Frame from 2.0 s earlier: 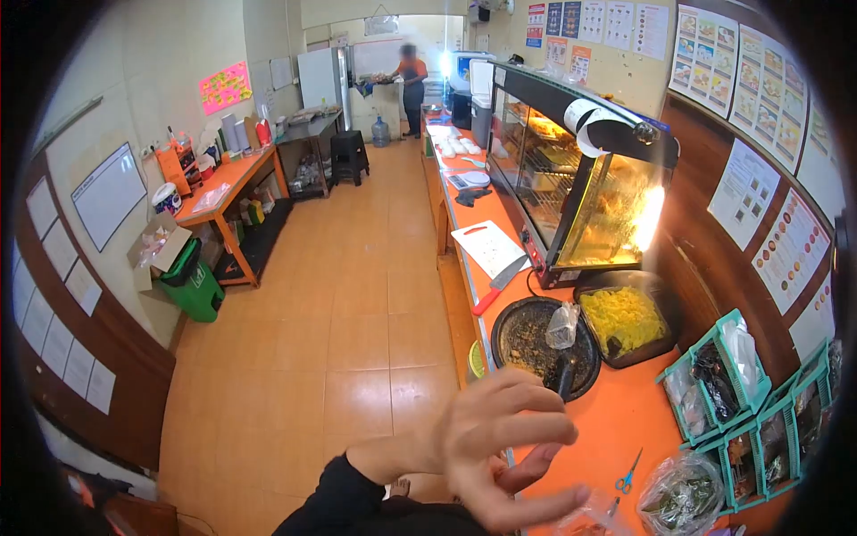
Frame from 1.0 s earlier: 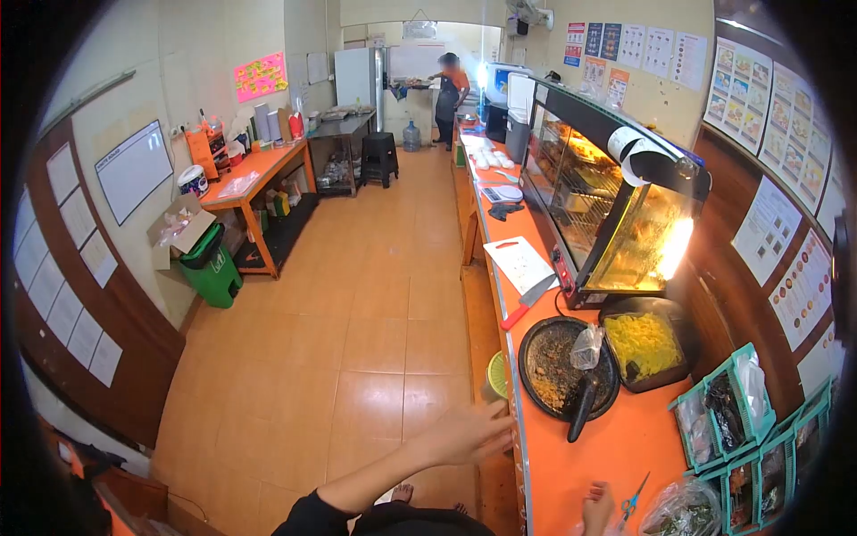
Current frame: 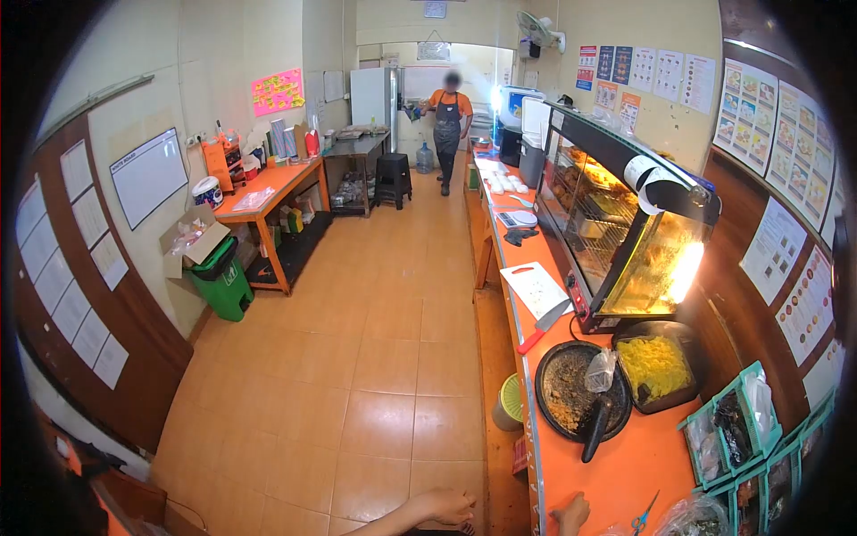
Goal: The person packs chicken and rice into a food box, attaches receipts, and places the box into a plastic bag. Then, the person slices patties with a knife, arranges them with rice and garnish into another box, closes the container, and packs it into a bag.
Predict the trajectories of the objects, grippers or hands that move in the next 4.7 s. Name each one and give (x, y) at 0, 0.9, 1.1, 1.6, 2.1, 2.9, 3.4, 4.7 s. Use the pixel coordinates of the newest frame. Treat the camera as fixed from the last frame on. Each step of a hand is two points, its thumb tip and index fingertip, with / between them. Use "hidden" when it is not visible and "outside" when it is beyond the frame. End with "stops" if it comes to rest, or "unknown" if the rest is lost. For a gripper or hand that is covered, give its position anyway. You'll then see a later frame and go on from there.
left hand: (471, 515)/(471, 501) (516, 522)/(520, 512) (565, 449)/(563, 443) (613, 389)/(614, 385) (604, 440)/(620, 423) (532, 402)/(527, 398) (405, 340)/(411, 337) (293, 185)/(292, 188)
right hand: (549, 512)/(574, 498) (559, 510)/(585, 495) (565, 515)/(583, 500) (607, 476)/(607, 466) (624, 398)/(612, 385) (587, 332)/(592, 328) (365, 262)/(366, 256) (280, 154)/(284, 154)

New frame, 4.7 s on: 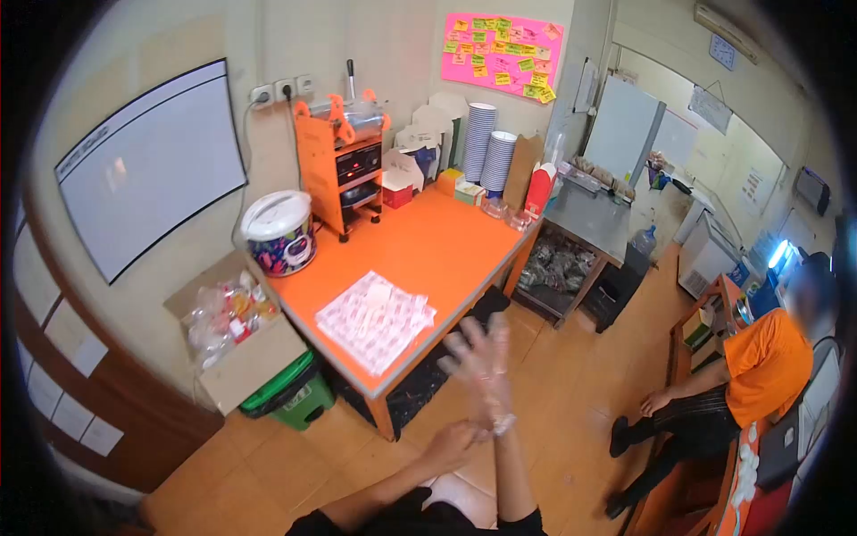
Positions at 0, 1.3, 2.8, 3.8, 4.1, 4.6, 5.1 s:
left hand: (487, 445)/(481, 435) (533, 191)/(534, 187) unknown
right hand: (494, 359)/(502, 321) (600, 236)/(601, 243) unknown

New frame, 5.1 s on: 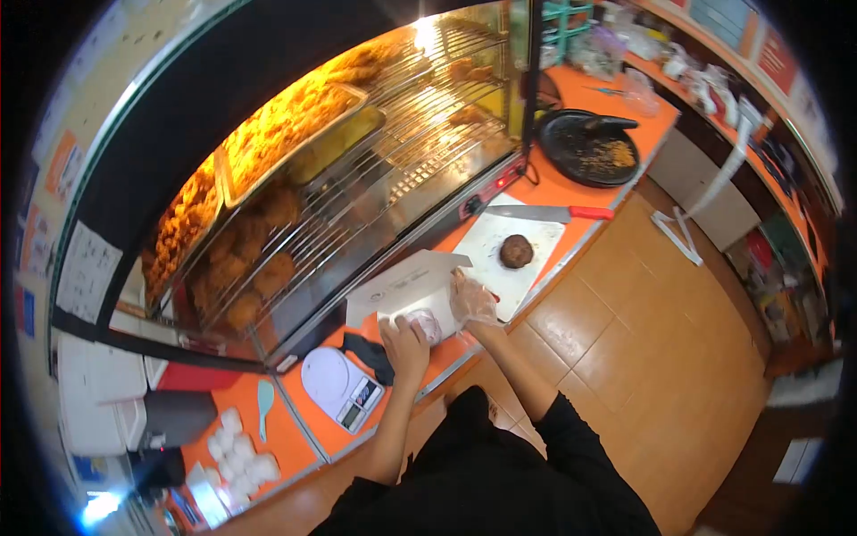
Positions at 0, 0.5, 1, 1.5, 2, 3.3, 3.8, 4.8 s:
red-handled knife: (549, 213) (549, 213) (549, 213) (549, 213) (543, 219) (544, 246) (547, 240) (543, 250)
brown patty: (516, 251) (516, 251) (511, 244) (522, 216) (531, 204) stops
paper-wrapped rice portion: (420, 326) (398, 324) (402, 332) stops
left hand: (422, 318)/(399, 315) (416, 313)/(395, 305) (494, 300)/(462, 297) (491, 299)/(458, 295) (497, 300)/(466, 294) (505, 221)/(507, 212) (498, 218)/(499, 207) (503, 226)/(501, 218)
right hand: (452, 276)/(454, 278) (453, 270)/(455, 265) (518, 255)/(505, 229) (524, 231)/(503, 223) (576, 214)/(579, 205) (564, 244)/(584, 270) (563, 235)/(586, 259) (558, 241)/(582, 267)

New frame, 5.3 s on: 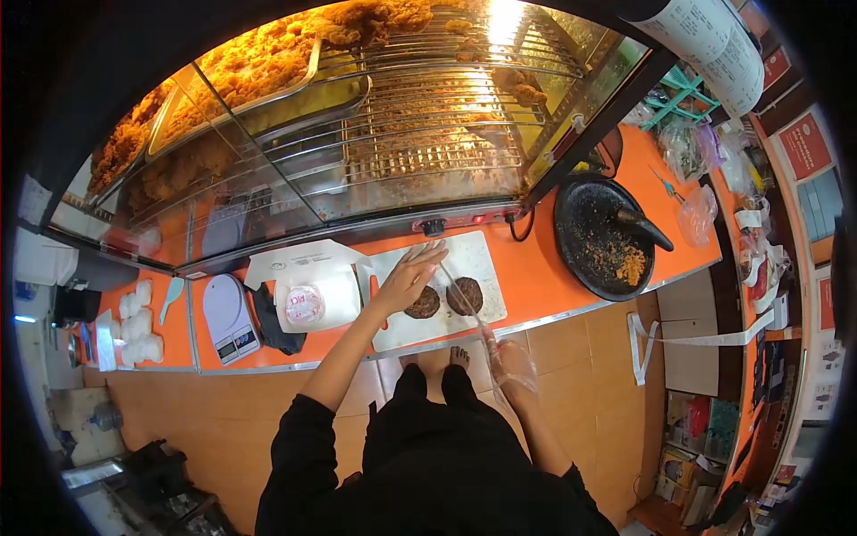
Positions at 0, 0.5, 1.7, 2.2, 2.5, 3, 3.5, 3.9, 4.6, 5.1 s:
red-handled knife: (475, 314) (478, 310) (487, 311) (492, 287) (498, 276) (505, 276) stops
brown patty: (465, 296) (465, 296) (465, 296) (465, 296) (465, 296) (439, 294) (439, 295) (316, 304) (320, 293) (320, 293)
brown patty: (422, 303) (422, 303) (422, 303) (422, 303) (422, 303) (422, 303) (422, 303) (422, 303) (443, 287) (450, 288)
left hand: (435, 264)/(446, 250) (446, 264)/(452, 250) (463, 258)/(464, 244) (403, 286)/(411, 270) (329, 337)/(335, 329) (301, 370)/(305, 363) (306, 385)/(310, 378) (310, 376)/(314, 368) (364, 331)/(356, 317) (384, 327)/(359, 307)
right hand: (488, 325)/(499, 353) (493, 318)/(503, 345) (499, 305)/(499, 328) (518, 301)/(526, 319) (494, 287)/(510, 269) (447, 291)/(444, 267) (432, 284)/(435, 268) (340, 298)/(343, 272) (449, 273)/(453, 262) (540, 289)/(543, 283)

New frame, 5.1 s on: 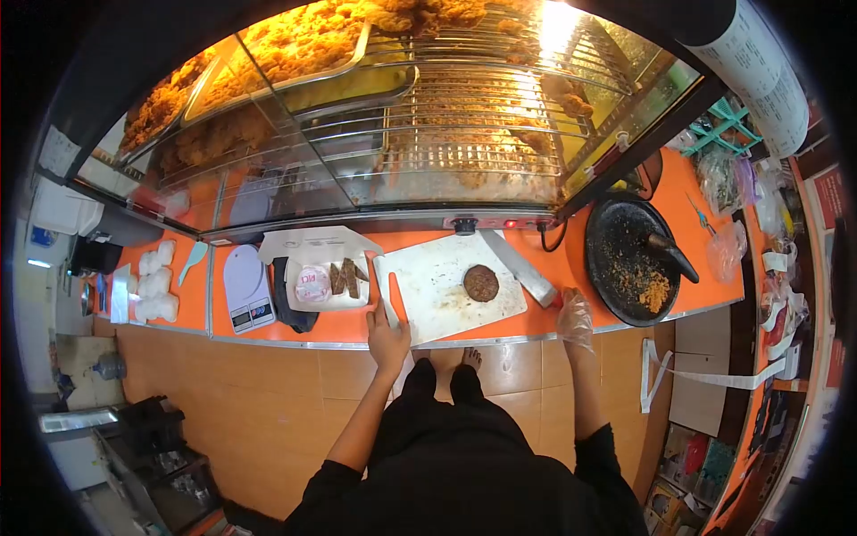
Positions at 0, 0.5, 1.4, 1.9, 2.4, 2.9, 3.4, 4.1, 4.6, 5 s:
red-handled knife: (529, 277) (498, 305) (494, 309) (485, 323) (470, 324) (488, 310) (481, 314) (536, 285) stops
brown patty: (481, 283) (481, 283) (481, 283) (481, 283) (481, 283) (481, 283) (481, 283) (451, 300) (355, 268) (343, 279)
left hand: (402, 319)/(380, 295) (420, 303)/(409, 277) (469, 263)/(477, 241) (442, 281)/(454, 256) (444, 276)/(455, 254) (451, 276)/(461, 249) (441, 283)/(447, 255) (370, 325)/(360, 305) (289, 265)/(282, 258) (283, 260)/(283, 256)
right hand: (562, 302)/(566, 296) (523, 319)/(530, 349) (508, 309)/(508, 329) (497, 321)/(507, 349) (483, 321)/(488, 354) (500, 317)/(515, 339) (502, 319)/(508, 330) (444, 307)/(457, 273) (356, 276)/(364, 260) (459, 293)/(456, 284)

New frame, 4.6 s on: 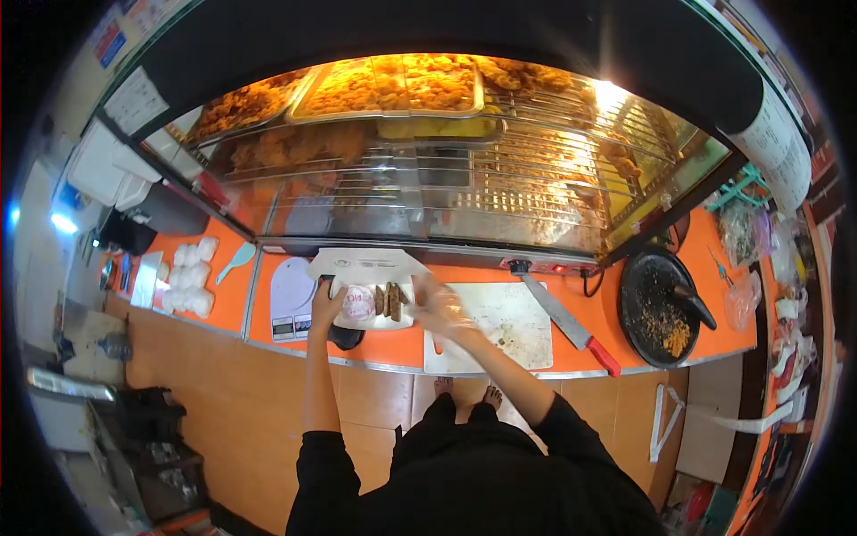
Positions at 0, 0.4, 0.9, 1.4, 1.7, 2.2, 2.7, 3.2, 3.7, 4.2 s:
brown patty: (420, 293) (715, 262) stops
white paper food box: (372, 293) (376, 299) (383, 301) (495, 310) (644, 342) (735, 357) (762, 306) (711, 255) stops
white printed receipt: (763, 134) (763, 134) (763, 134) (763, 134) (763, 134) (726, 84) (714, 279) (707, 293) stops
green leaf garnish: hidden hidden hidden hidden hidden hidden hidden hidden (740, 247) (715, 264)
left hand: (344, 283)/(336, 275) (340, 278)/(337, 273) (370, 302)/(345, 279) (492, 306)/(476, 269) (635, 311)/(620, 266) (745, 86)/(714, 60) (710, 283)/(712, 267) (699, 299)/(699, 292) (715, 326)/(714, 318) (717, 285)/(717, 275)
right hand: (419, 302)/(427, 288) (507, 328)/(505, 320) (427, 299)/(429, 296) (553, 293)/(546, 290) (684, 343)/(672, 339) (752, 360)/(745, 354) (772, 309)/(765, 307) (720, 252)/(713, 251) (740, 249)/(741, 241) (717, 260)/(716, 257)

